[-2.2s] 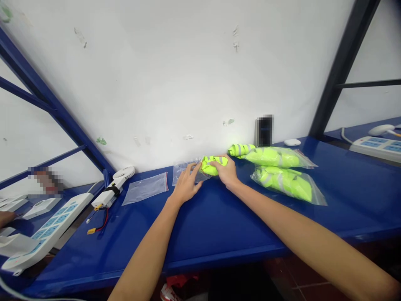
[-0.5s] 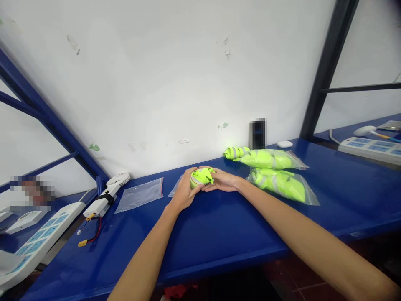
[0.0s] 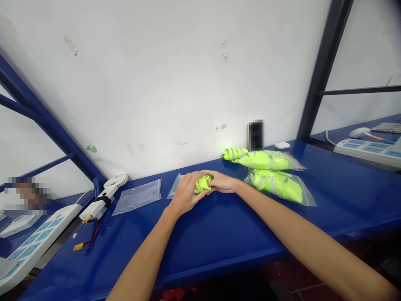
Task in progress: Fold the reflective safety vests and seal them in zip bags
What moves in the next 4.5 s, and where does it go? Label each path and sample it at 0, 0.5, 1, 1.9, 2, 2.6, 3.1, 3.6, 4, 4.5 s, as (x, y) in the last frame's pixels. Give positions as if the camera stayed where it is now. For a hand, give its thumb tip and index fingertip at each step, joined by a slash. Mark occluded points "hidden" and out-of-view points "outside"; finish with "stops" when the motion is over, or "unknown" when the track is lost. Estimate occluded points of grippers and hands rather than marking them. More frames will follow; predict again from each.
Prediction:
neon yellow safety vest: (200, 183) (191, 185) (188, 197) (185, 202) (185, 201) (190, 210) (195, 209) (195, 210) (194, 210) (191, 207)
clear zip bag: (178, 186) (189, 186) (188, 199) (187, 200) (187, 200) (189, 213) (195, 212) (194, 213) (194, 214) (191, 210)
left hand: (208, 191)/(206, 175) (204, 189)/(204, 172) (195, 174)/(195, 170) (193, 179)/(195, 180) (193, 179)/(196, 181) (193, 179)/(194, 186) (193, 179)/(193, 185) (197, 182)/(196, 185) (199, 183)/(198, 187) (192, 179)/(192, 181)
right hand: (204, 187)/(196, 175) (202, 190)/(197, 179) (203, 176)/(198, 168) (200, 189)/(195, 184) (200, 189)/(195, 184) (199, 187)/(194, 187) (201, 184)/(199, 187) (200, 184)/(199, 187) (200, 184)/(200, 189) (200, 180)/(201, 186)

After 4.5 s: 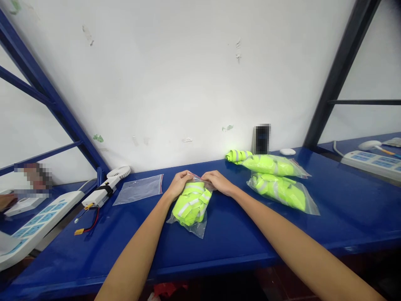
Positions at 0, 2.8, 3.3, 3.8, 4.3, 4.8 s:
neon yellow safety vest: (192, 203) (316, 140) (313, 166) (320, 172) stops
clear zip bag: (191, 207) (319, 140) (315, 167) (323, 173) stops
neon yellow safety vest: (238, 156) (238, 156) (238, 154) (201, 174) (196, 177) (201, 177)
left hand: (194, 176)/(194, 178) (228, 167)/(229, 154) (239, 162)/(239, 152) (198, 182)/(199, 175) (199, 188)/(194, 164) (200, 181)/(195, 164)
right hand: (203, 178)/(202, 183) (363, 143)/(364, 149) (320, 174)/(335, 190) (211, 189)/(201, 175) (199, 182)/(196, 173) (202, 173)/(202, 169)

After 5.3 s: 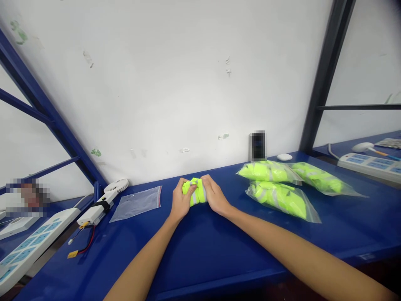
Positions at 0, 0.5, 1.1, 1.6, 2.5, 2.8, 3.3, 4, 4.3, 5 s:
neon yellow safety vest: (196, 191) (197, 191) (203, 192) (207, 189) (207, 188) (205, 187) (201, 192) (193, 196) (185, 200) (174, 216)
clear zip bag: (137, 203) (137, 203) (137, 203) (161, 205) (171, 197) (170, 199) (172, 198) (169, 199) (175, 201) (179, 213)
left hand: (196, 185)/(192, 187) (186, 181)/(189, 192) (168, 181)/(172, 180) (186, 206)/(183, 186) (196, 200)/(198, 190) (197, 197)/(196, 184) (208, 211)/(199, 177) (194, 206)/(195, 180) (198, 205)/(200, 187) (190, 184)/(190, 187)
right hand: (204, 178)/(200, 183) (193, 183)/(194, 182) (205, 179)/(210, 185) (210, 177)/(205, 178) (212, 176)/(210, 178) (211, 176)/(208, 178) (206, 175)/(200, 182) (196, 193)/(195, 182) (193, 195)/(194, 196) (193, 200)/(198, 194)

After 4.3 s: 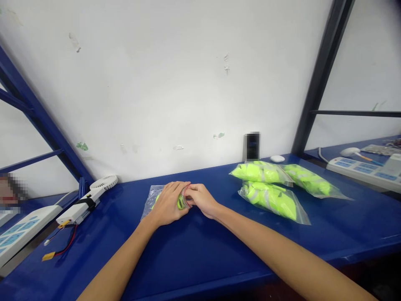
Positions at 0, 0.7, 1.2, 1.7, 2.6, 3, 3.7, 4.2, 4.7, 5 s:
neon yellow safety vest: (175, 200) (163, 216) (167, 220) stops
clear zip bag: (164, 201) (168, 213) (171, 217) stops
left hand: (189, 205)/(192, 186) (182, 183)/(182, 186) (184, 188)/(185, 192) (187, 187)/(188, 192) (187, 187)/(186, 193) (188, 188)/(186, 194) (189, 192)/(189, 198) stops
right hand: (185, 194)/(185, 196) (185, 199)/(190, 194) (189, 192)/(188, 192) (189, 194)/(188, 198) (190, 194)/(190, 200) (190, 198)/(190, 203) (191, 197)/(189, 202) (190, 197)/(188, 201) (191, 196)/(189, 203) (190, 197)/(191, 204)

